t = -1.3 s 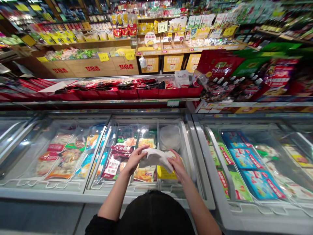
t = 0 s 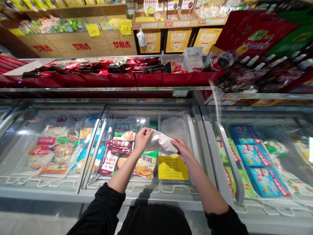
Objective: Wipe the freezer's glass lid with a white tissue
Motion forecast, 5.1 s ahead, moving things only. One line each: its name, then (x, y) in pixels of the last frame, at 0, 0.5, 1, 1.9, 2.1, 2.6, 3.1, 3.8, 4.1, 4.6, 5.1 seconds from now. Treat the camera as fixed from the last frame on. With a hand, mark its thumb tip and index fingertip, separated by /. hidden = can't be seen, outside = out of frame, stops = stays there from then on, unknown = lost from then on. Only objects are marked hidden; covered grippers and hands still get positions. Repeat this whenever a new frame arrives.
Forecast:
white tissue: (162, 142) (166, 133) (185, 125) (179, 126) (177, 130) (178, 129) (178, 127) (176, 135) (177, 129) (181, 139) (182, 145)
left hand: (152, 130)/(151, 134) (172, 140)/(175, 135) (155, 141)/(156, 133) (154, 144)/(156, 136) (155, 144)/(156, 136) (161, 137)/(160, 129) stops
right hand: (169, 140)/(172, 141) (173, 129)/(169, 133) (177, 131)/(176, 123) (175, 130)/(178, 123) (172, 134)/(175, 127) (172, 133)/(175, 127) (171, 131)/(174, 124) (171, 140)/(171, 132) (171, 133)/(172, 126) (175, 141)/(179, 134) (176, 150)/(176, 142)

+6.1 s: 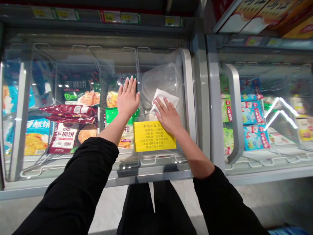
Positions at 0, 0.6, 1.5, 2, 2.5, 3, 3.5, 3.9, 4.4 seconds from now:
white tissue: (165, 103) (163, 111) (173, 119) (172, 124) (171, 135) (166, 139) (165, 144) (165, 144) (167, 147)
sliding glass freezer lid with yellow notice: (108, 106) (108, 106) (108, 106) (108, 106) (108, 106) (108, 106) (108, 106) (118, 107) (121, 107)
left hand: (141, 92)/(137, 79) (139, 102)/(141, 90) (142, 120)/(145, 107) (142, 120)/(146, 107) (142, 121)/(146, 107) (142, 121)/(145, 107) (142, 120)/(146, 106) (147, 126)/(146, 113) (149, 142)/(147, 128)
right hand: (157, 114)/(154, 102) (158, 121)/(155, 108) (162, 125)/(167, 112) (163, 131)/(166, 118) (161, 145)/(161, 132) (158, 152)/(156, 139) (158, 157)/(153, 145) (158, 156)/(155, 143) (159, 159)/(157, 146)

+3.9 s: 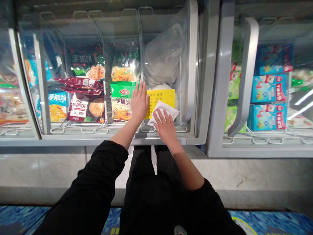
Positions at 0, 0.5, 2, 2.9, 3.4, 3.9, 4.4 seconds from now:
white tissue: (163, 114) (165, 117) (178, 123) (189, 122) (190, 118) (193, 107) (195, 92)
sliding glass freezer lid with yellow notice: (117, 73) (120, 73) (115, 79) (118, 77) (118, 75) (113, 74) (113, 74)
left hand: (146, 96)/(146, 83) (148, 111)/(147, 98) (148, 111)/(148, 98) (166, 109)/(167, 96) (172, 103)/(174, 89) stops
right hand: (156, 124)/(154, 113) (157, 127)/(155, 116) (177, 134)/(170, 123) (187, 131)/(187, 118) (187, 128)/(190, 113) (193, 119)/(189, 104) (194, 104)/(187, 94)

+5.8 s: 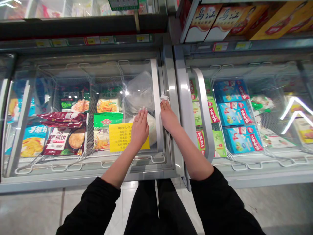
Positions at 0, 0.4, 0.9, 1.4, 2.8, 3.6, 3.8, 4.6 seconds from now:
white tissue: (164, 101) (165, 105) (164, 98) (164, 93) (159, 64) (157, 59) (151, 73) (151, 68)
left hand: (145, 123)/(148, 109) (145, 106)/(145, 95) stops
right hand: (165, 112)/(160, 102) (166, 118)/(160, 108) (165, 110)/(160, 101) (164, 102)/(160, 94) (158, 72)/(155, 71) (165, 59)/(163, 54) (156, 69)/(157, 62) (153, 70)/(156, 68)

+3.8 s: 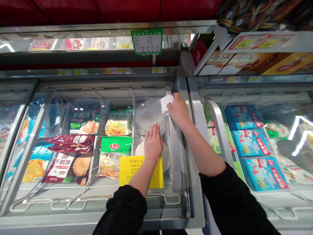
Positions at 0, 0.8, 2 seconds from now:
white tissue: (167, 104) (166, 97) (170, 121)
right hand: (172, 102)/(173, 95) (168, 100)/(171, 97) (166, 123)/(171, 118)

